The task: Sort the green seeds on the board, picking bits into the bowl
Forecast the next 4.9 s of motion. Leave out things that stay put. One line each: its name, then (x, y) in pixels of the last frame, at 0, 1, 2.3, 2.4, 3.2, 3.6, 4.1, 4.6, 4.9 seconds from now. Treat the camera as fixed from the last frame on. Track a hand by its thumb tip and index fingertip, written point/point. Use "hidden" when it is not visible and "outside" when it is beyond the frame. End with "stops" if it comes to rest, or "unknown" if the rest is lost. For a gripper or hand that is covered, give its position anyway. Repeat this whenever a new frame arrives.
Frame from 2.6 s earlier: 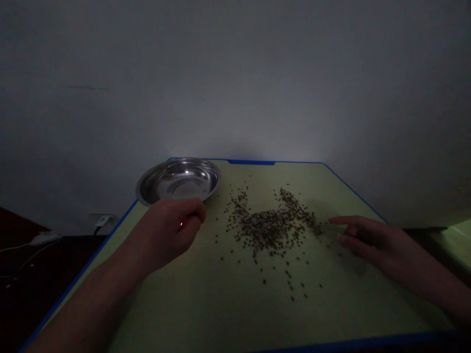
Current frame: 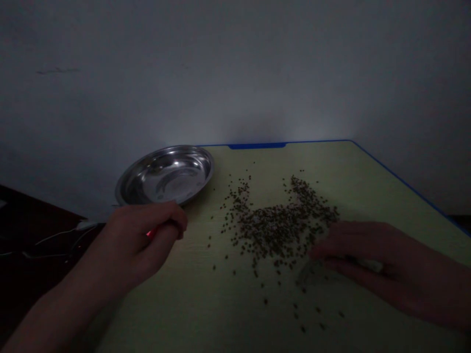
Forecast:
clear plastic protractor: (327, 273) (336, 313) outside outside (277, 159) (251, 165) (230, 190) (215, 249) (227, 294)
pile of green seeds: (278, 225) (278, 225) (278, 225) (278, 225) (278, 225) (278, 225) (278, 225) (271, 246) (269, 269)
left hand: (172, 224)/(181, 237) (176, 230)/(184, 240) (198, 231)/(195, 242) (200, 233)/(186, 248) (171, 215)/(149, 243) (159, 213)/(139, 242) stops
right hand: (328, 265)/(309, 262) (329, 293)/(309, 281) outside outside/(248, 346) (270, 152)/(272, 150) (245, 160)/(245, 155) (216, 187)/(218, 183) (209, 240)/(208, 240) (218, 279)/(212, 280)

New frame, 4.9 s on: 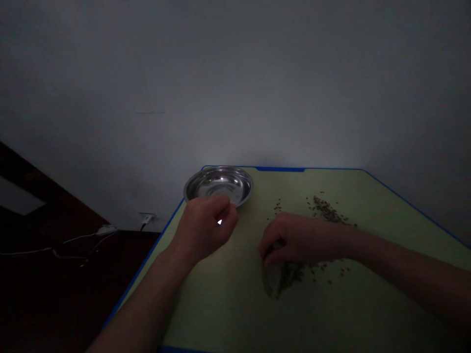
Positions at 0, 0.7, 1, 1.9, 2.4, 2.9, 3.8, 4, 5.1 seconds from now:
clear plastic protractor: (273, 277) (327, 268) (320, 280) (303, 254) (299, 254) (302, 261) (297, 257) (297, 258) (273, 257)
pile of green seeds: (305, 263) (305, 237) (305, 237) (297, 226) (295, 225) (297, 225) (296, 225) (296, 224) (313, 228)
left hand: (232, 206)/(217, 224) (235, 209)/(220, 227) (236, 209)/(220, 226) (237, 210)/(221, 227) stops
right hand: (265, 265)/(259, 267) (321, 261)/(319, 267) (309, 269)/(308, 278) (303, 241)/(300, 247) (297, 243)/(293, 250) (302, 249)/(300, 257) (295, 246)/(290, 252) (295, 245)/(291, 250) (272, 245)/(270, 248)

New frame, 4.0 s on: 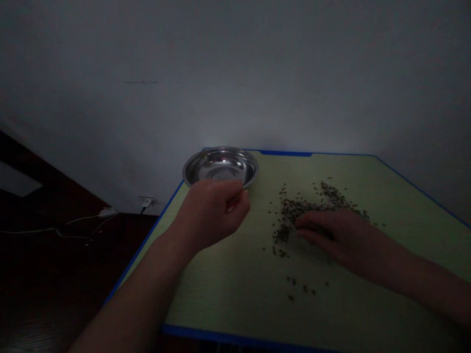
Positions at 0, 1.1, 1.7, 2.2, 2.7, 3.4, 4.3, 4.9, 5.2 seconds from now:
clear plastic protractor: (303, 243) (278, 242) (304, 265) (328, 292) (300, 317) (346, 295) (445, 257) (407, 276) (411, 284)
pile of green seeds: (303, 209) (322, 212) stops
right hand: (301, 230)/(296, 236) (277, 230)/(274, 233) (299, 256)/(294, 260) (319, 270)/(307, 270) (295, 299)/(291, 308) (338, 279)/(329, 288) (470, 248)/(450, 242) (420, 261)/(403, 253) (418, 270)/(401, 263)

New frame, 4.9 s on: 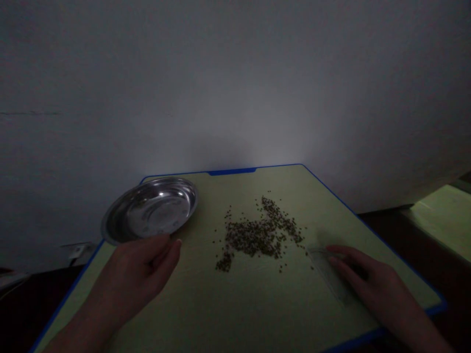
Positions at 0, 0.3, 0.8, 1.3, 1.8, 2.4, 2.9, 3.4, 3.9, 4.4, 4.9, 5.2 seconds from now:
clear plastic protractor: (327, 272) (329, 279) (312, 279) (297, 285) (302, 298) (266, 278) (255, 316) (221, 290) (196, 319) (238, 264) stops
pile of green seeds: (258, 234) (258, 234) (258, 234) (258, 234) (258, 234) (258, 234) (258, 234) (258, 234) (258, 234) (252, 222) stops
left hand: (178, 243)/(158, 273) (176, 244)/(157, 274) (179, 246)/(158, 276) (179, 248)/(156, 278) (177, 249)/(155, 279) (179, 249)/(158, 278) (181, 251)/(157, 280) stops
right hand: (331, 258)/(325, 251) (330, 268)/(324, 260) (314, 264)/(308, 258) (301, 272)/(289, 263) (303, 285)/(293, 276) (266, 265)/(257, 261) (254, 298)/(245, 300) (226, 274)/(230, 280) (197, 303)/(203, 308) (234, 250)/(235, 254) (231, 256)/(234, 261) (232, 255)/(234, 259)

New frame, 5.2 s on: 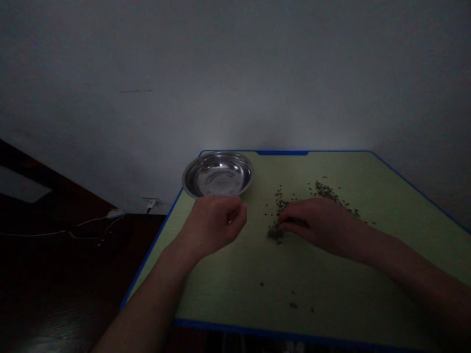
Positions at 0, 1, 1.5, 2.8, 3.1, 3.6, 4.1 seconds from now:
clear plastic protractor: (287, 234) (278, 288) (286, 311) (283, 218) (310, 207) (341, 176) (308, 164)
pile of green seeds: (311, 199) (315, 218) (315, 218) (321, 198) (319, 216) (321, 213) (321, 213)
right hand: (283, 224)/(284, 229) (273, 275)/(271, 279) (283, 296)/(280, 304) (285, 204)/(284, 205) (313, 191)/(312, 195) (339, 172)/(340, 168) (307, 159)/(307, 156)

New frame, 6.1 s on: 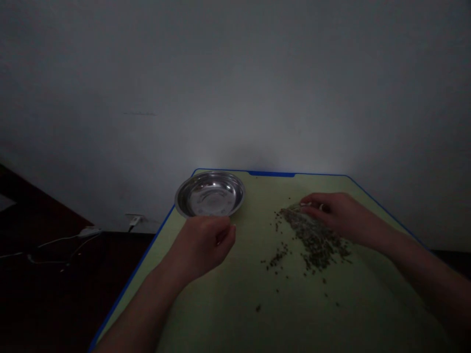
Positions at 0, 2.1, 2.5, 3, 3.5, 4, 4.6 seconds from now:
clear plastic protractor: (303, 223) (392, 288) (372, 312) (348, 322) (324, 329) (324, 325) (325, 319)
pile of green seeds: (314, 241) (296, 255) stops
right hand: (303, 207)/(299, 209) (388, 264)/(388, 275) (362, 286)/(359, 296) (339, 295)/(335, 304) (310, 298)/(309, 309) (312, 300)/(310, 311) (322, 305)/(310, 308)

